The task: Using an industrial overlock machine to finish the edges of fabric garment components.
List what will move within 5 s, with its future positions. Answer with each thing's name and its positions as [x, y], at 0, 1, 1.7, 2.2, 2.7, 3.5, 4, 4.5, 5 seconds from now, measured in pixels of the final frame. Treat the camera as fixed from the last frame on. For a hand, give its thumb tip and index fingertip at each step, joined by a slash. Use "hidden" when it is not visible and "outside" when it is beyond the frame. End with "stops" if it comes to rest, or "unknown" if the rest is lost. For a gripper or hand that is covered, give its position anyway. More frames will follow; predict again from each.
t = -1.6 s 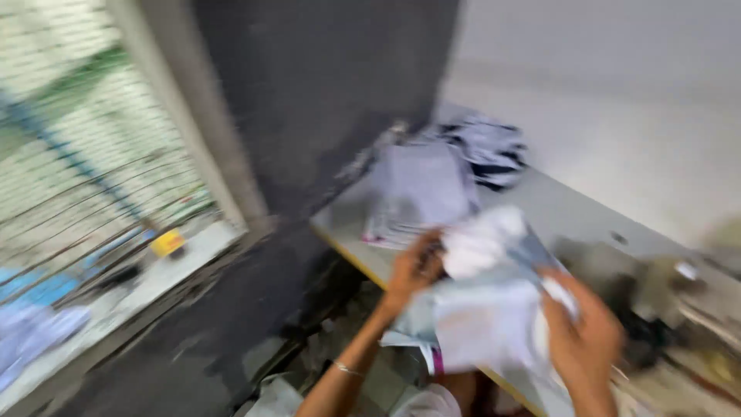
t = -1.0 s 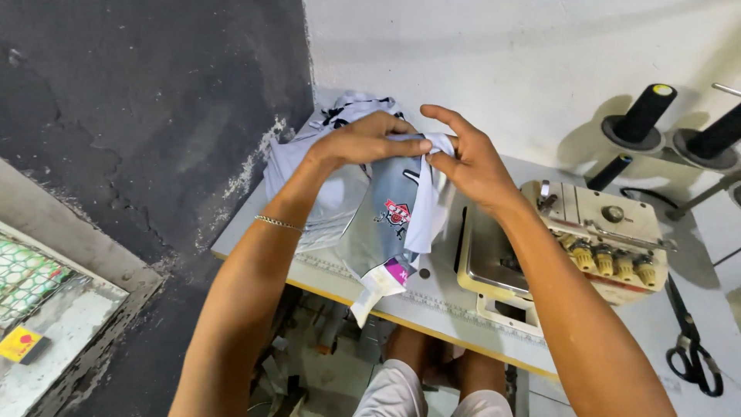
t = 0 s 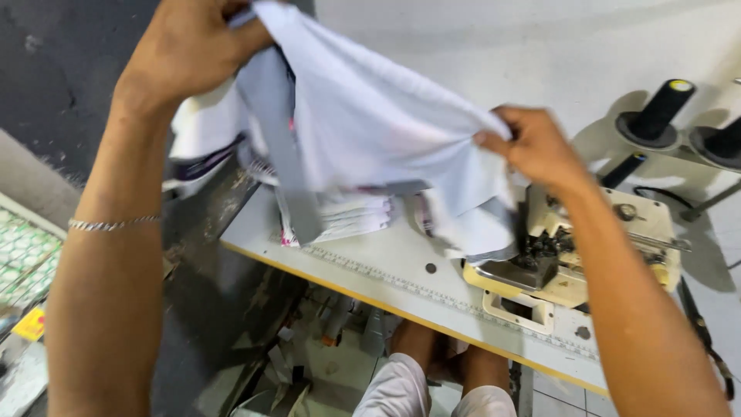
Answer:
white and grey jersey garment: [359, 127] [368, 231] [370, 228] [374, 234] [375, 231] [445, 291] [453, 234] [410, 237] [378, 241]
left hand: [280, 19]/[281, 14] [353, 256]/[363, 248] [367, 269]/[367, 259] [357, 213]/[363, 212] [383, 255]/[384, 227] [335, 264]/[344, 233] [234, 86]/[254, 52] [349, 57]/[351, 38] [506, 257]/[504, 237]
right hand: [479, 141]/[476, 133] [412, 303]/[407, 290] [422, 309]/[422, 292] [362, 293]/[368, 289] [393, 240]/[394, 252] [619, 373]/[596, 319] unknown

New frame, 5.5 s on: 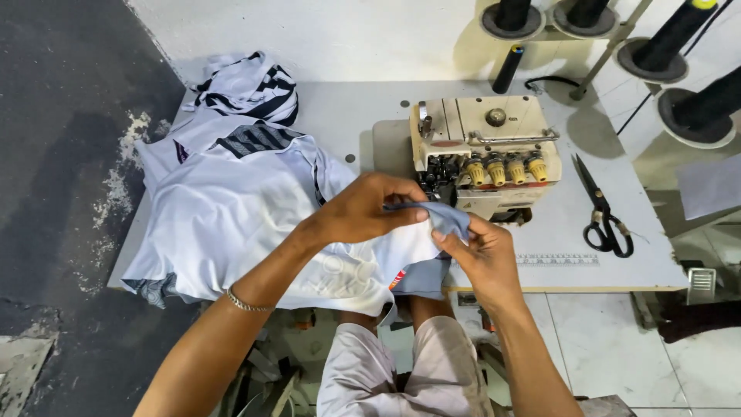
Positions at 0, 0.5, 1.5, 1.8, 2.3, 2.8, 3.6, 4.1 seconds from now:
white and grey jersey garment: [272, 226] [268, 225] [262, 210] [262, 210] [260, 209] [265, 212] stops
left hand: [427, 217]/[428, 214] [391, 226]/[402, 222] [353, 166]/[363, 144] [409, 207]/[414, 202] [411, 192]/[414, 187] [405, 205]/[398, 193] [400, 199]/[391, 200] [401, 201]/[390, 200]
right hand: [432, 228]/[434, 226] [452, 230]/[443, 233] [424, 209]/[422, 211] [422, 211]/[419, 209] [411, 233]/[412, 246] [411, 225]/[436, 255] [405, 235]/[432, 265] [403, 238]/[431, 270]

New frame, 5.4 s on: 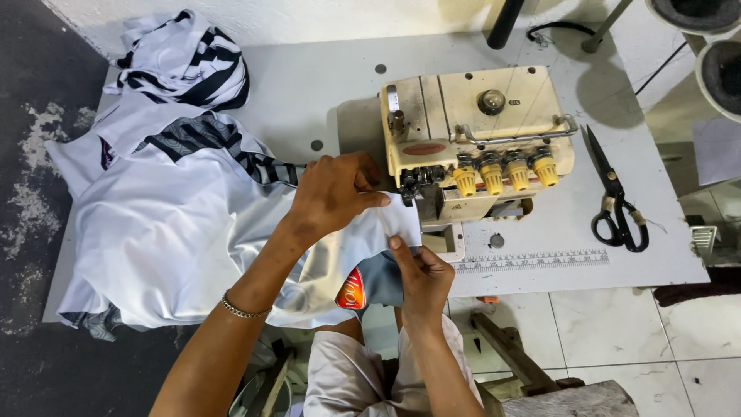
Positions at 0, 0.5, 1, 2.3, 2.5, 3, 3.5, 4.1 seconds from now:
left hand: [383, 199]/[373, 184] [393, 240]/[399, 226] [400, 277]/[403, 230] [391, 221]/[398, 210] [391, 223]/[397, 210] [394, 229]/[398, 211] [394, 229]/[397, 209] [391, 215]/[396, 194]
right hand: [392, 239]/[400, 272] [391, 243]/[396, 266] [377, 254]/[388, 264] [381, 252]/[386, 257] [384, 261]/[389, 264] [383, 262]/[389, 268] [367, 260]/[381, 272] [368, 259]/[377, 268]

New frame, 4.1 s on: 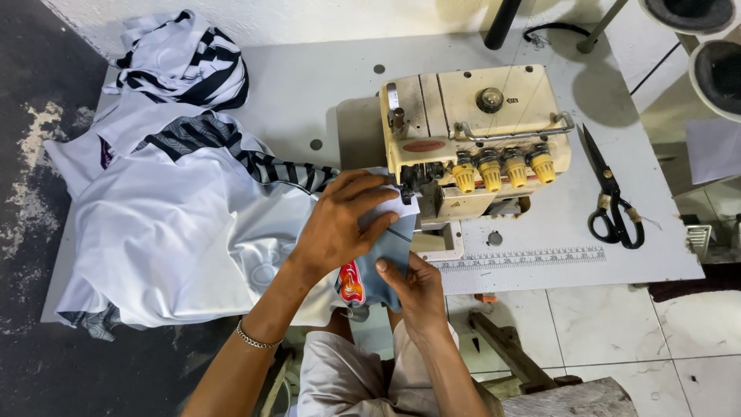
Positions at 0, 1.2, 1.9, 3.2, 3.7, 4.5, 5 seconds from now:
white and grey jersey garment: [212, 232] [201, 231] [208, 246] [213, 240] [212, 246] [201, 260] [201, 270]
left hand: [393, 214]/[399, 193] [362, 153]/[363, 123] [358, 225]/[366, 221] [347, 278]/[347, 243] [376, 323]/[364, 321] [397, 324]/[407, 318] [373, 284]/[374, 249]
right hand: [370, 258]/[379, 267] [368, 282]/[367, 279] [393, 263]/[390, 248] [395, 263]/[391, 258] [394, 266]/[392, 254] [427, 310]/[408, 284] [401, 294]/[404, 273]

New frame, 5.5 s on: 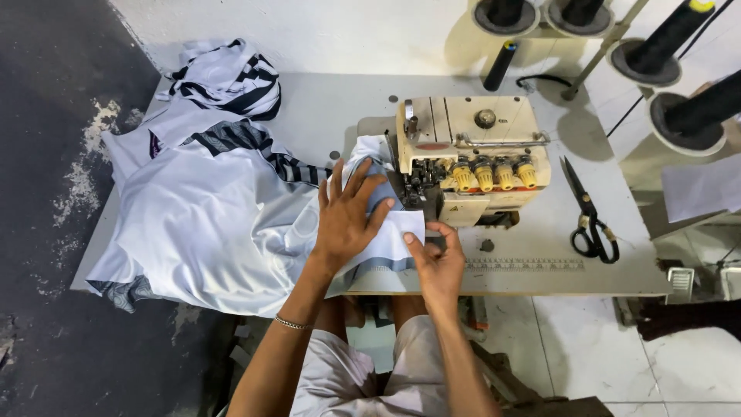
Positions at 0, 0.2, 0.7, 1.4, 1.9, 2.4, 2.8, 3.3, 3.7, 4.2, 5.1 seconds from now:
white and grey jersey garment: [232, 222] [237, 222] [238, 222] [233, 221] [237, 218] [238, 219] [239, 213] [244, 204] [244, 206] [246, 204] [238, 201]
left hand: [391, 202]/[384, 180] [390, 206]/[384, 185] [388, 218]/[380, 197] [378, 211]/[378, 187] [379, 210]/[379, 186] [380, 211]/[379, 185] [381, 205]/[378, 179] [385, 183]/[377, 163] [386, 179]/[377, 164] [402, 212]/[405, 202] [401, 189]/[404, 178]
right hand: [409, 236]/[424, 229] [403, 247]/[425, 230] [405, 253]/[409, 249] [396, 261]/[400, 255] [399, 263]/[403, 259] [398, 265]/[402, 259] [402, 257]/[408, 255] [405, 232]/[422, 226] [403, 230]/[423, 224] [407, 230]/[426, 220] [408, 210]/[416, 211]

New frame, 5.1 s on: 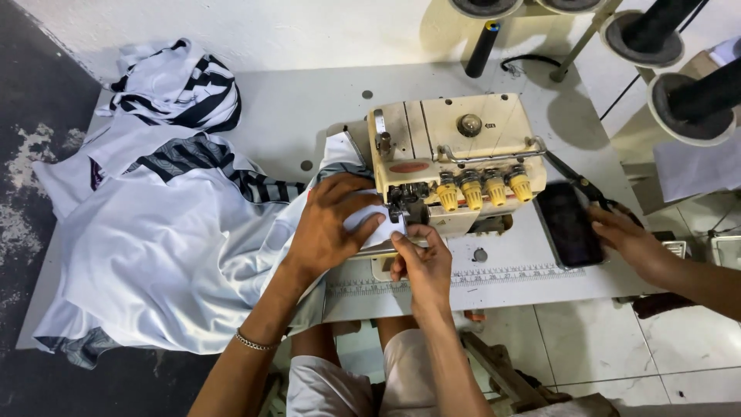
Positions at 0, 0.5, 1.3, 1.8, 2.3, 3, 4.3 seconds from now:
white and grey jersey garment: [191, 249] [189, 249] [196, 247] [192, 250] [184, 252] [183, 259] [211, 269]
black smartphone: [570, 225] [570, 225] [570, 225] [570, 225] [570, 225] [558, 290] outside
left hand: [382, 215]/[384, 202] [378, 212]/[380, 198] [379, 208]/[379, 194] [377, 200]/[380, 189] [375, 188]/[375, 175] [337, 188]/[335, 163] outside
right hand: [393, 233]/[402, 231] [395, 229]/[402, 233] [404, 225]/[404, 236] [406, 224]/[404, 233] [523, 240]/[517, 247] [566, 279]/[572, 266] outside/[285, 387]

